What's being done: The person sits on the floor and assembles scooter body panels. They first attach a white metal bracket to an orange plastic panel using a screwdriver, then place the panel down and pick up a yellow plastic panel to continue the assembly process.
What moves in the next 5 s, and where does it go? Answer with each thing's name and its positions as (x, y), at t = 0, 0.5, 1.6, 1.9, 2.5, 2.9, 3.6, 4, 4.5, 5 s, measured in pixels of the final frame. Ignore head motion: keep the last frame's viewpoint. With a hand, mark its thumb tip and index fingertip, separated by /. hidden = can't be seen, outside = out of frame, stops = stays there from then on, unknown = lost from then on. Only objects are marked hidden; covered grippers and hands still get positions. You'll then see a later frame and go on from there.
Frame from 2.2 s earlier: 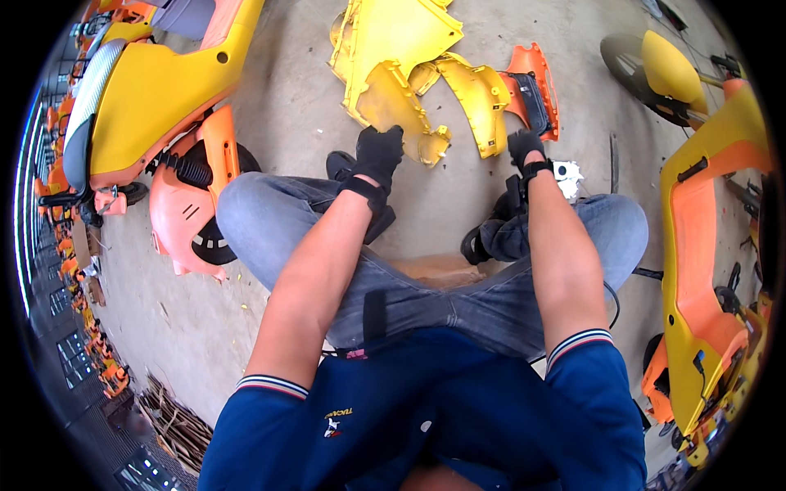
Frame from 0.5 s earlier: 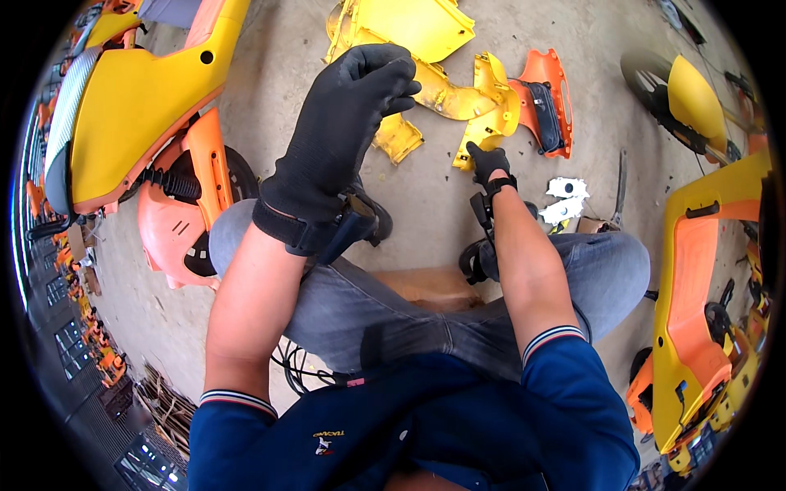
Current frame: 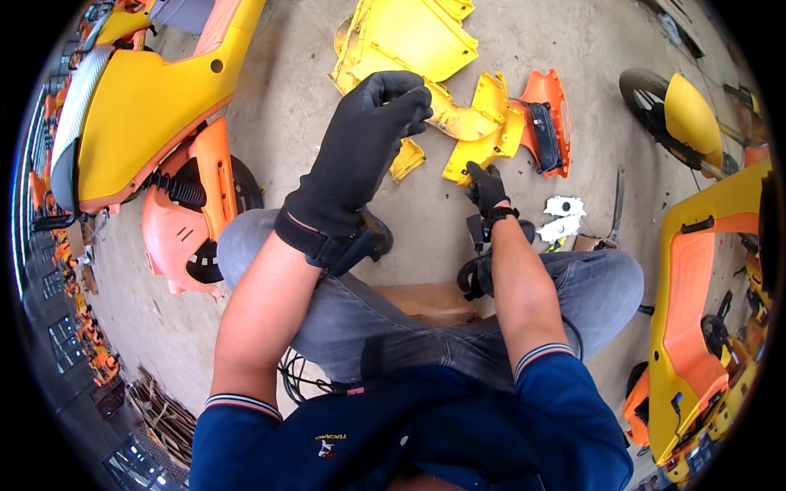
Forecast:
glossy yellow curved panel: (488, 133) (459, 40) (444, 60) stops
orange plastic panel: (544, 113) (544, 113) (539, 117) (537, 118) (545, 124) (518, 136) (518, 138) (514, 156) (512, 149) (517, 151)
black light unit with wire: (543, 135) (543, 135) (545, 135) (538, 133) (537, 137) (524, 166) (524, 164) (481, 175) (429, 252) (429, 252)
left hand: (420, 95)/(424, 86) (412, 91)/(421, 83) (425, 101)/(432, 92) (426, 100)/(433, 93) (436, 103)/(441, 95) (436, 106)/(442, 98) (445, 110)/(451, 101) (451, 114)/(459, 104) (451, 114)/(459, 104) (454, 120)/(458, 114)
right hand: (470, 165)/(481, 165) (458, 72)/(469, 73) (550, 156)/(561, 158) (538, 157)/(550, 160) (533, 162)/(543, 164) (540, 183)/(547, 184) (546, 185)/(548, 185) (494, 205)/(497, 203) (505, 181)/(513, 183) (522, 180)/(529, 189)

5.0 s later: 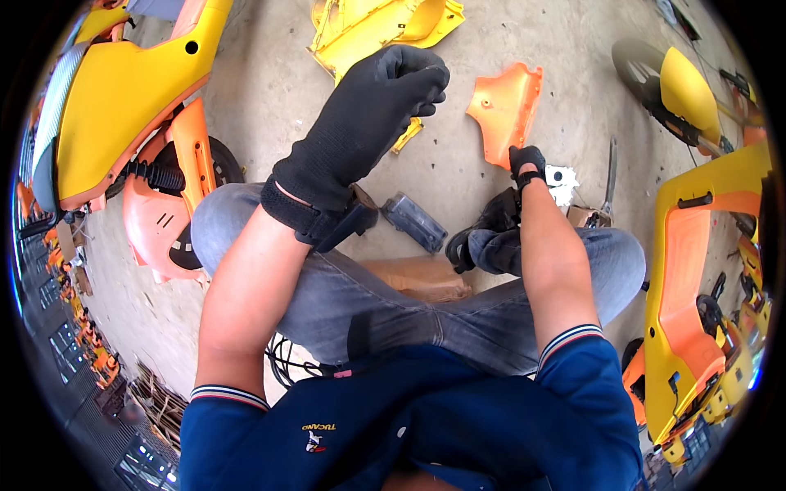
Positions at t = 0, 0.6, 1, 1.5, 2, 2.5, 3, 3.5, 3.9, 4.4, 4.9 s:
orange plastic panel: (506, 113) (518, 11) (489, 15) (484, 45) (474, 41) (485, 50) (526, 49) (570, 44) (567, 17) (572, 39) (567, 78)
white bracket: (561, 196) (561, 196) (561, 196) (561, 196) (561, 196) (570, 190) (643, 167) (729, 173) (713, 184) (654, 157) (645, 219)
small black screwdriver: hidden hidden hidden hidden hidden hidden hidden (700, 201) (667, 188) (613, 173) hidden
left hand: (435, 74)/(440, 70) (459, 90)/(441, 84) (405, 47)/(411, 30) (399, 49)/(408, 36) (360, 103)/(382, 62) (363, 107)/(402, 63) (426, 65)/(430, 42) (436, 57)/(451, 42) (435, 64)/(444, 38) (476, 99)/(467, 38) (424, 67)/(428, 28)
right hand: (512, 148)/(519, 158) (486, 58)/(479, 65) (435, 92)/(426, 106) (664, 157)/(652, 148) (556, 196)/(560, 206) (545, 195)/(563, 198) (630, 159)/(634, 154) (726, 152)/(722, 136) (696, 169)/(678, 150) (636, 116)/(621, 93) (608, 134)/(612, 92)

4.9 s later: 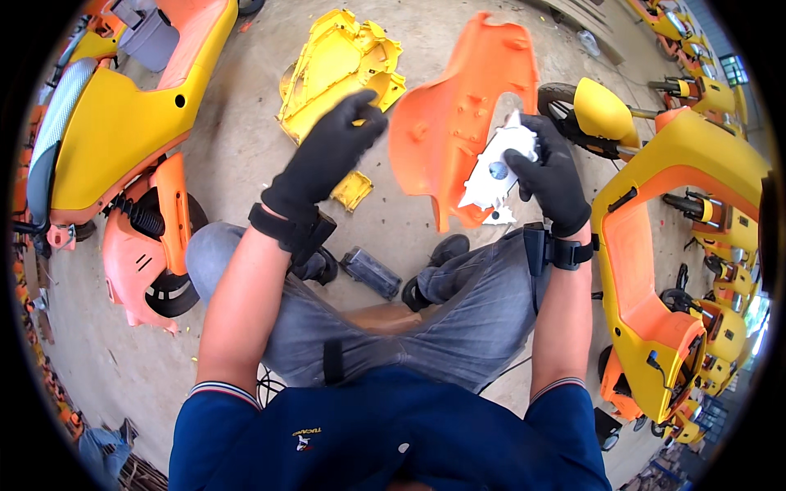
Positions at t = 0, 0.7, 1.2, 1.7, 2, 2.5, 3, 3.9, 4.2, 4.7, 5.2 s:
orange plastic panel: (462, 120) (420, 239) (435, 192) (438, 195) (440, 202) (442, 203) (436, 202) (446, 200) (446, 201) (443, 205) (443, 185)
white bracket: (499, 168) (405, 223) (462, 153) (442, 165) (440, 166) (436, 168) (443, 156) (444, 167) (444, 165) (442, 158) (424, 156)
small black screwdriver: hidden hidden (509, 183) (485, 186) (471, 187) hidden hidden (464, 193) (466, 191) (456, 200) (445, 209)
left hand: (374, 129)/(377, 101) (400, 212)/(425, 188) (407, 178)/(424, 147) (423, 169)/(433, 144) (425, 173)/(435, 150) (430, 176)/(434, 151) (432, 181)/(436, 147) (434, 217)/(441, 141) (432, 211)/(438, 144) (428, 199)/(434, 142) (419, 186)/(424, 138)
right hand: (509, 156)/(510, 126) (438, 213)/(419, 210) (492, 142)/(493, 117) (484, 146)/(474, 139) (477, 146)/(465, 142) (453, 156)/(457, 140) (437, 156)/(448, 142) (458, 148)/(456, 135) (459, 149)/(459, 133) (445, 162)/(458, 135) (431, 176)/(440, 139)

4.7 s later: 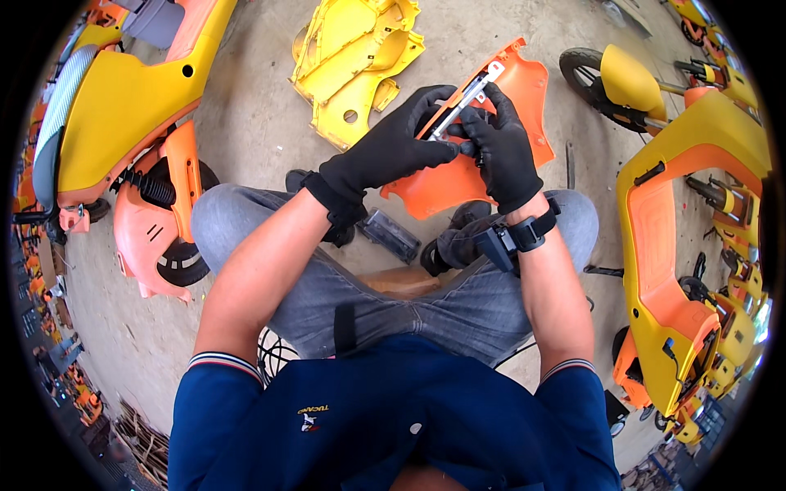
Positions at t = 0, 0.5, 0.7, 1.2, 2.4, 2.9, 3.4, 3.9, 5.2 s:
orange plastic panel: (464, 160) (464, 140) (464, 136) (461, 132) (449, 123) (459, 121) (456, 117) (456, 109) (448, 144)
white bracket: (463, 103) (443, 102) (435, 103) (433, 104) (403, 105) (413, 102) (410, 88) (409, 82) (444, 103)
small black screwdriver: (478, 156) (466, 166) (462, 169) hidden hidden hidden hidden hidden hidden
left hand: (447, 153)/(454, 93) (438, 139)/(443, 90) (441, 138)/(442, 93) (437, 130)/(439, 80) (422, 111)/(417, 97) (432, 128)/(426, 117) (425, 123)/(410, 114) (426, 119)/(410, 109) (423, 136)/(431, 99)
right hand: (467, 115)/(480, 89) (451, 129)/(461, 92) (450, 132)/(454, 93) (449, 138)/(452, 91) (489, 127)/(483, 137) (498, 128)/(491, 132) (494, 128)/(488, 130) (494, 130)/(486, 131) (464, 104)/(468, 84)

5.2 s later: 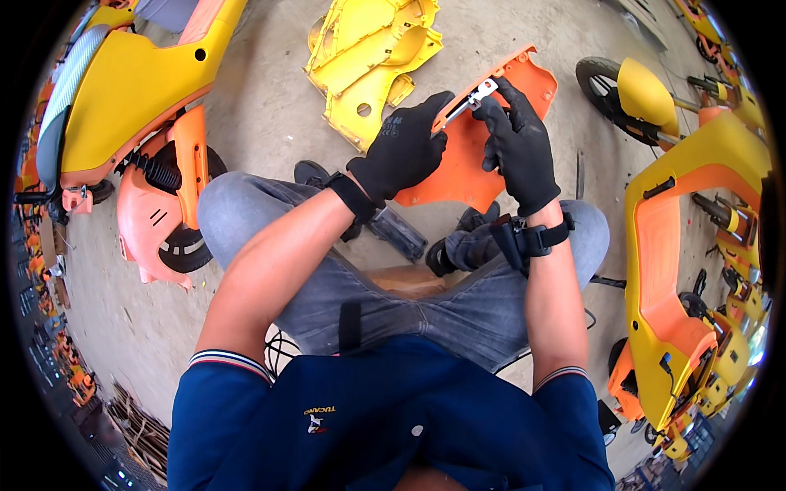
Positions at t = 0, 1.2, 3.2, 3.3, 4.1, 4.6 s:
orange plastic panel: (467, 145) (470, 165) (477, 129) (477, 129) (455, 105) (433, 95)
white bracket: (465, 103) (470, 121) (437, 105) (437, 105) (414, 63) (383, 53)
left hand: (442, 135)/(452, 98) (441, 151)/(465, 102) (441, 137)/(438, 137) (441, 138)/(436, 137) (418, 104)/(407, 85) (393, 76)/(380, 62)
right hand: (486, 106)/(490, 86) (482, 123)/(483, 116) (526, 123)/(518, 136) (525, 123)/(518, 136) (586, 115)/(575, 105) (522, 93)/(515, 96)

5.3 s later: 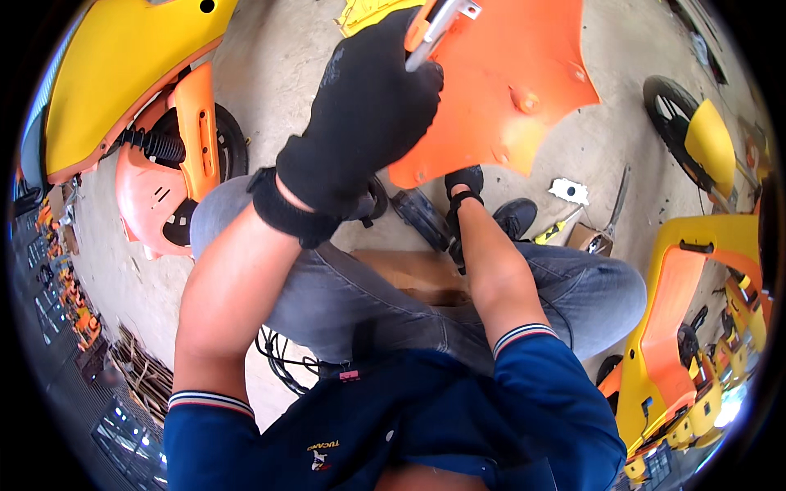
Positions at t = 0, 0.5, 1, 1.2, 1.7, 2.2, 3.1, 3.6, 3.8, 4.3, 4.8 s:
orange plastic panel: (497, 80) (505, 71) (544, 103) (547, 128) (537, 150) stops
white bracket: (438, 29) (464, 19) (530, 41) (547, 72) (548, 98) (547, 100) (543, 101) (544, 104) stops
small black screwdriver: hidden hidden (648, 145) (628, 188) (625, 134) hidden hidden hidden (622, 127) (591, 179) (586, 174)
left hand: (436, 71)/(423, 45) (445, 67)/(439, 31) (491, 89)/(497, 46) (495, 109)/(511, 69) (496, 129)/(512, 87) (496, 128)/(512, 88) (493, 128)/(509, 87) (494, 131)/(510, 90) (498, 131)/(514, 90) (497, 133)/(516, 89) (494, 136)/(511, 94)
right hand: (449, 152)/(458, 150) (466, 143)/(466, 141) (658, 100)/(654, 89) (639, 127)/(631, 101) (600, 111)/(607, 92) (585, 110)/(599, 94) (586, 112)/(587, 107) (588, 112)/(590, 110) (596, 104)/(607, 103) (600, 106)/(582, 111) (595, 103)/(580, 111)

